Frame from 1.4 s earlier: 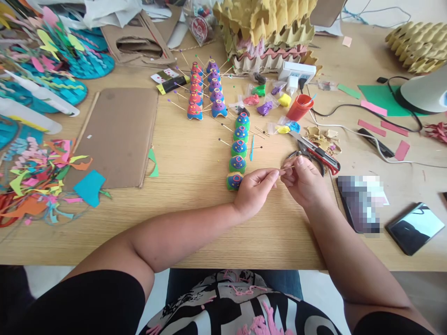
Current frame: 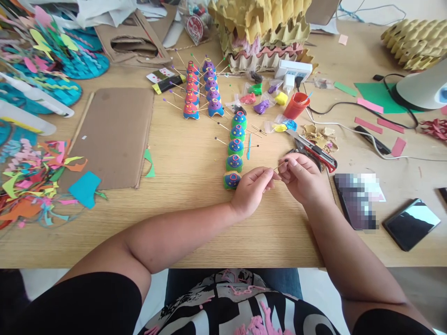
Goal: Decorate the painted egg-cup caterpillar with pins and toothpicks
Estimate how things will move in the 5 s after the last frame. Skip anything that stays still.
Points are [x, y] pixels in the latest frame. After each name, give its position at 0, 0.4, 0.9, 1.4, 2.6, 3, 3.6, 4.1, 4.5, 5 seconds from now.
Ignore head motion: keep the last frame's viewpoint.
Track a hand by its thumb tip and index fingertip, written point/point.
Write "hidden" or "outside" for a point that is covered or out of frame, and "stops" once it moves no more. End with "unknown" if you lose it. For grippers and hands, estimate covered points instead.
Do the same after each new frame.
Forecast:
toothpick with black bead tip: [276, 173] [275, 173] [276, 174] [276, 173] [274, 175] [272, 175] [280, 188] stops
left hand: [274, 167]/[278, 179] [275, 167]/[277, 180] [275, 167]/[278, 180] [276, 168]/[280, 180] [273, 166]/[275, 177] [273, 165]/[274, 177] [281, 177]/[282, 186] stops
right hand: [289, 160]/[282, 162] [290, 160]/[282, 161] [290, 156]/[285, 160] [286, 160]/[287, 168] [282, 165]/[287, 168] [274, 178]/[272, 179] [307, 155]/[302, 146] [323, 188]/[332, 182] [313, 162]/[319, 153] [316, 151]/[311, 148]

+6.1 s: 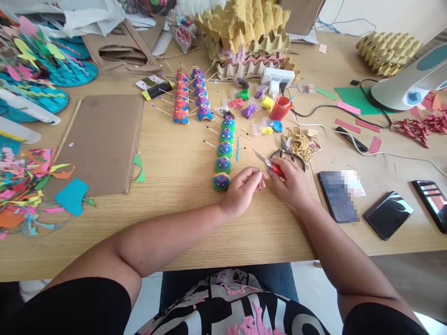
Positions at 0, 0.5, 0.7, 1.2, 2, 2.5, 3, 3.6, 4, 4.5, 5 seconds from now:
red utility knife: [275, 168] [277, 175] [278, 174] [289, 167] [282, 174] [281, 175] [291, 167] [283, 175] [293, 166] [285, 174] [290, 168]
toothpick with black bead tip: [262, 177] [260, 180] [259, 179] [262, 176] [260, 179] [261, 181] [268, 182] [261, 180] [263, 181] [263, 181] [269, 183]
right hand: [270, 170]/[266, 163] [268, 178]/[272, 175] [268, 176]/[274, 177] [277, 167]/[283, 170] [270, 173]/[279, 178] [269, 177]/[276, 177] [276, 166]/[286, 173] [270, 176]/[278, 178] [277, 164]/[286, 172] [271, 176]/[278, 178] [276, 166]/[284, 174]

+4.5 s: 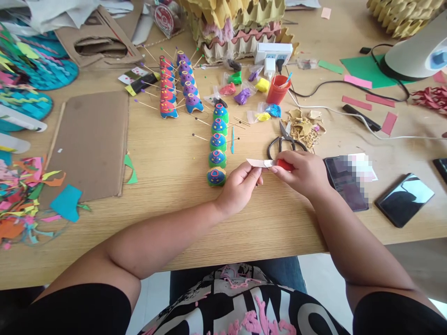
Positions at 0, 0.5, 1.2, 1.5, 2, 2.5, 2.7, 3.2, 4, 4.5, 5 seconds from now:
red utility knife: [280, 164] [287, 155] [280, 164] [280, 162] [281, 164] [281, 164] [281, 164] [285, 159] [280, 165] [281, 164] [294, 149]
right hand: [268, 166]/[278, 167] [274, 154]/[285, 162] [268, 165]/[278, 167] [271, 157]/[282, 163] [269, 166]/[277, 167] [268, 166]/[279, 168] [269, 167]/[279, 169] [273, 158]/[284, 164] [268, 168]/[278, 168] [270, 165]/[278, 165] [279, 150]/[287, 156]

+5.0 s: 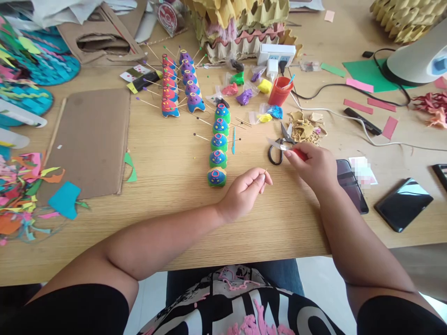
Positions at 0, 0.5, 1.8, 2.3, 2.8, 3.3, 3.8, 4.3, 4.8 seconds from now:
red utility knife: [295, 152] [287, 162] [283, 165] [293, 150] [285, 149] [284, 154] stops
toothpick with black bead tip: [265, 177] [261, 171] [257, 174] [259, 173] [264, 177] [264, 171] [270, 163] [267, 161] [237, 156]
left hand: [264, 171]/[269, 181] [263, 167]/[265, 172] [260, 166]/[261, 174] [262, 167]/[264, 171] [267, 169]/[262, 170] [266, 168]/[261, 169] [267, 170]/[265, 179] [284, 207]/[283, 203] [288, 248]/[288, 236]
right hand: [280, 153]/[288, 159] [275, 166]/[279, 164] [271, 169]/[279, 168] [284, 152]/[288, 147] [280, 152]/[280, 143] [265, 171]/[257, 167] [270, 166]/[273, 167] [268, 157]/[271, 158] [237, 150]/[238, 154]

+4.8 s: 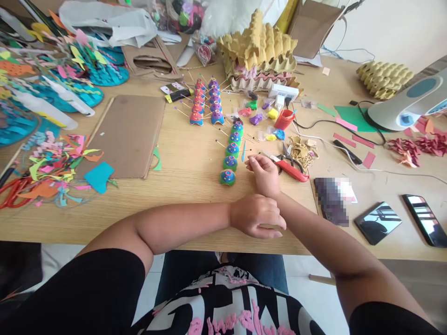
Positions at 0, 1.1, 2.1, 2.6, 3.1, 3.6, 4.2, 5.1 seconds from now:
left hand: [282, 238]/[283, 230] [225, 165]/[225, 155] [223, 168]/[229, 157] stops
right hand: [250, 157]/[249, 161] [243, 156]/[244, 160] [240, 160]/[241, 161] stops

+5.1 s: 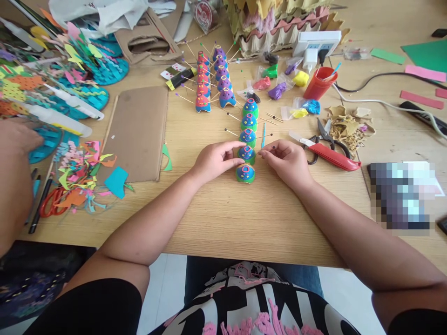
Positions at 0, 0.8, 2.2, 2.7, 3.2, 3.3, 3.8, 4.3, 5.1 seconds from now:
left hand: [242, 161]/[246, 146] [242, 161]/[246, 146] [243, 161]/[246, 147] [243, 161]/[246, 147] [243, 161]/[246, 148] [243, 161]/[246, 147] [242, 159]/[245, 144] [243, 157]/[245, 142] [236, 147]/[234, 146]
right hand: [257, 152]/[262, 154] [257, 152]/[261, 155] [258, 152]/[259, 154] [258, 154]/[259, 156] [257, 154]/[259, 156] [255, 155]/[259, 154] [257, 153]/[261, 154] [262, 148]/[269, 139] [282, 137]/[285, 138]

